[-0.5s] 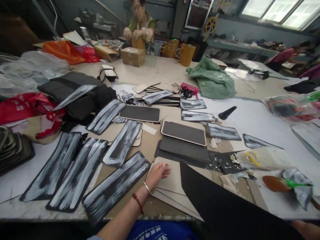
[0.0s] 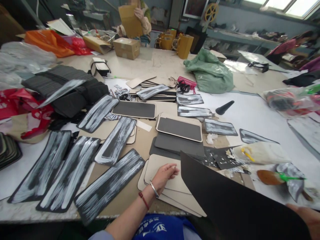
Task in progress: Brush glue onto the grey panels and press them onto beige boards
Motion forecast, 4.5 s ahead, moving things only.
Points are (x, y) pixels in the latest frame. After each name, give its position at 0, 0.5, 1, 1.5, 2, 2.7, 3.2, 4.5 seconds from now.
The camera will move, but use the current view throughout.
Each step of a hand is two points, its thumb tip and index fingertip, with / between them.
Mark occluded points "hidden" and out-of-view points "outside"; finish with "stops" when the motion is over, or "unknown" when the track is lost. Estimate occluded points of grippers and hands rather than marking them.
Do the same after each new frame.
grey panel: hidden (203, 191) (192, 183) (179, 178) (177, 175) stops
left hand: (177, 167)/(177, 166) (154, 170)/(153, 171) (155, 170)/(153, 172) (149, 174)/(144, 175) (152, 174)/(146, 173) (149, 172)/(146, 172) (151, 172)/(147, 172) (146, 173)/(147, 168)

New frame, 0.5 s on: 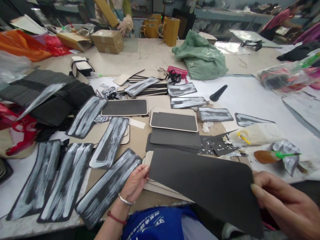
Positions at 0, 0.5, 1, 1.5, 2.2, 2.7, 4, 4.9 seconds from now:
grey panel: (200, 181) (189, 176) (177, 171) (175, 169) (175, 168) (174, 167) (176, 168) (173, 174)
beige board: (149, 159) (149, 159) (149, 159) (149, 159) (149, 159) (149, 159) (176, 168) (171, 176)
left hand: (149, 168)/(149, 169) (150, 168)/(150, 169) (145, 172)/(142, 173) (149, 171)/(144, 171) (146, 169)/(144, 170) (148, 169)/(145, 170) (144, 171)/(144, 166) (140, 169)/(140, 172)

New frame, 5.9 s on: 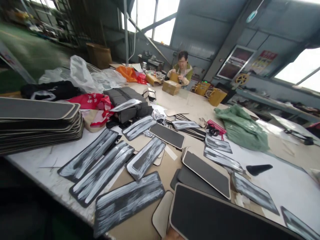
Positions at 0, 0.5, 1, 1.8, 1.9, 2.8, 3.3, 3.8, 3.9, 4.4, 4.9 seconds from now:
grey panel: (230, 221) (216, 233) outside (185, 238) (185, 238) (186, 239) outside outside outside outside outside
beige board: (230, 221) (216, 233) outside outside (186, 239) outside outside outside outside outside outside
left hand: (192, 218)/(194, 217) (187, 225)/(183, 218) (166, 195)/(169, 195) (163, 203)/(164, 201) (163, 203)/(164, 202) (165, 202)/(165, 207) unknown

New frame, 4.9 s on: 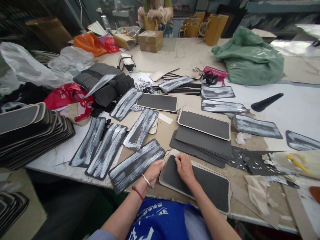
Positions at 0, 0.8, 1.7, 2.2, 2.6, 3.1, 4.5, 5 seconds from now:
left hand: (169, 163)/(169, 166) (169, 164)/(169, 166) (168, 162)/(168, 166) (191, 182)/(191, 169) (204, 191)/(199, 170) (182, 172)/(177, 156) (166, 162)/(165, 168) (173, 169)/(170, 166)
right hand: (177, 158)/(177, 161) (173, 159)/(174, 160) (219, 189)/(222, 183) (204, 185)/(213, 174) (205, 185)/(213, 173) (205, 185)/(212, 172) (229, 186)/(230, 196) (230, 187)/(222, 187)

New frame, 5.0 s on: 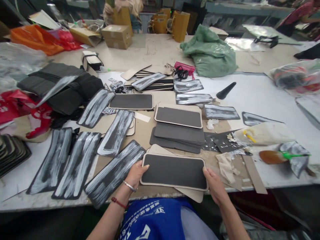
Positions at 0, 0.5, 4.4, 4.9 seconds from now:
grey panel: (174, 171) (174, 166) (176, 118) (176, 118)
beige board: (174, 172) (174, 166) (176, 118) (176, 118)
left hand: (151, 166)/(150, 163) (152, 158)/(152, 156) (183, 201)/(177, 205) (182, 199)/(174, 200)

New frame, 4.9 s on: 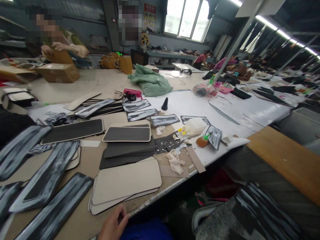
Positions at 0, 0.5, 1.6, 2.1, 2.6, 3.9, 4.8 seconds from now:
grey panel with glue streaks: hidden (195, 215) (211, 191) (196, 172) (187, 153) (135, 174) (129, 154)
left hand: (130, 213)/(124, 220) (162, 200)/(162, 198) (157, 183)/(158, 185) unknown

